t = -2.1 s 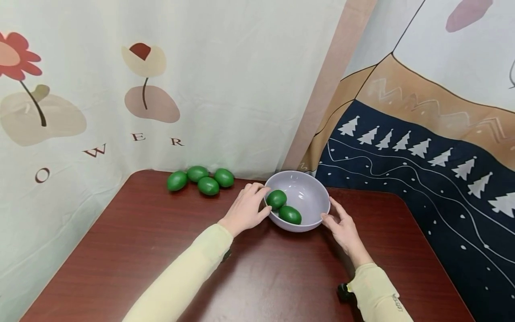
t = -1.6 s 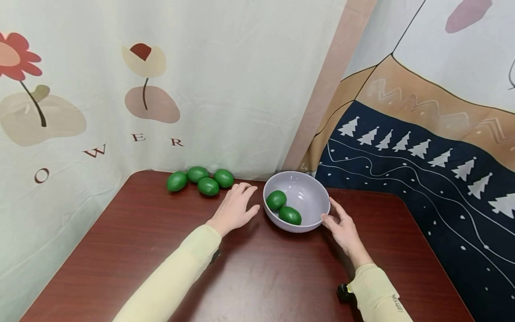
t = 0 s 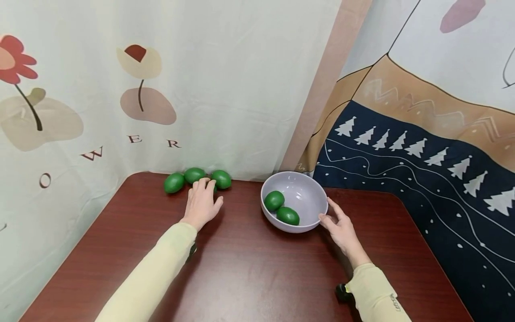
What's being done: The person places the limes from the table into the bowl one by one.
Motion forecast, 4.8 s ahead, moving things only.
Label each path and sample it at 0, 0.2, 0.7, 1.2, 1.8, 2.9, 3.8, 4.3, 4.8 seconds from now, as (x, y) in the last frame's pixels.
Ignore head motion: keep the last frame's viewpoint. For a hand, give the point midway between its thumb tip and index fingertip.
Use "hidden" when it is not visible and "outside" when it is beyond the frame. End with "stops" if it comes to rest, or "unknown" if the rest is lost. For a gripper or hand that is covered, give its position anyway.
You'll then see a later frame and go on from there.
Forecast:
green lime: (206, 188) (206, 188) (206, 188) (208, 188) (207, 190) (210, 194) (221, 190) (229, 189) (238, 187)
left hand: (211, 189) (207, 189) (203, 186) (204, 188) (203, 190) (205, 195) (217, 189) (225, 188) (234, 185)

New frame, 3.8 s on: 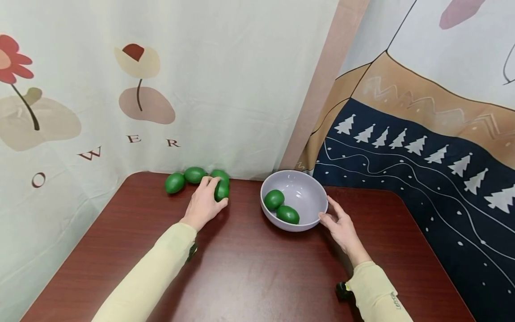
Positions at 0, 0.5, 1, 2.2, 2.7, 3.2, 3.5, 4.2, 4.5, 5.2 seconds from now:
green lime: (220, 190) (228, 188) (237, 186) (268, 186) (278, 191) (289, 196) (293, 200) (303, 207) (305, 208) (309, 210)
left hand: (216, 189) (225, 187) (233, 184) (265, 187) (275, 191) (287, 196) (291, 199) (302, 206) (304, 208) (307, 209)

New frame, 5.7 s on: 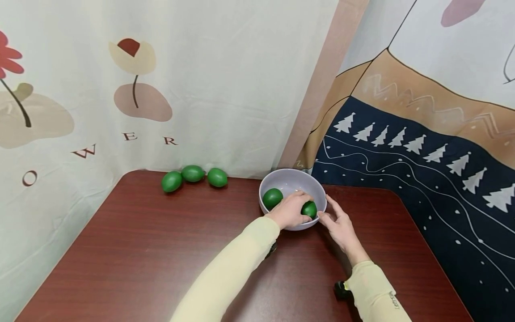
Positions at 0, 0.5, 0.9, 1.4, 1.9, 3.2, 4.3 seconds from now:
left hand: (306, 209) (306, 210) (306, 211) (306, 209) (305, 206) (275, 207) (244, 203)

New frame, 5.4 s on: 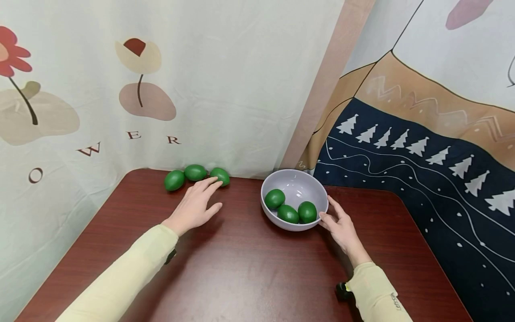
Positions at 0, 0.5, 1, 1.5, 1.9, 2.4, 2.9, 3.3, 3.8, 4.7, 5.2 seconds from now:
left hand: (213, 193) (204, 190) (192, 187) (182, 184) (177, 182) (172, 180) (170, 180) (170, 179) (171, 181) stops

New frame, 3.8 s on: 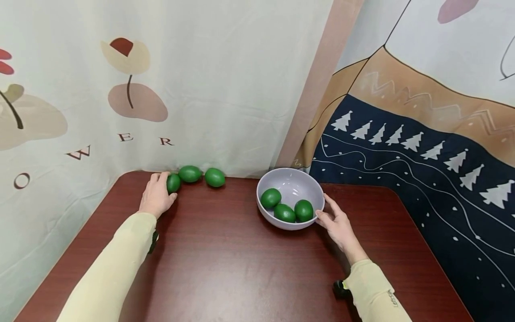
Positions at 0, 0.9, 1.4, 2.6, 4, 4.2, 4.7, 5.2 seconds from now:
green lime: (171, 183) (173, 187) (174, 188) (191, 187) (219, 183) (224, 182) (234, 181) (245, 181)
left hand: (164, 183) (165, 185) (167, 186) (184, 187) (214, 182) (218, 181) (228, 181) (239, 180)

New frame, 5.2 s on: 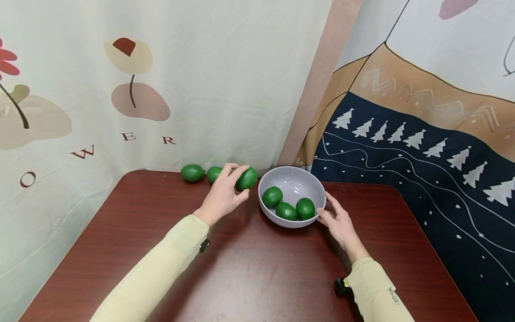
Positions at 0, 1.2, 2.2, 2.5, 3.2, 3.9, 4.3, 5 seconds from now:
green lime: (246, 179) (268, 183) (282, 187) (284, 189) (290, 191) (293, 193) stops
left hand: (240, 179) (263, 183) (277, 187) (280, 188) (286, 191) (287, 191) stops

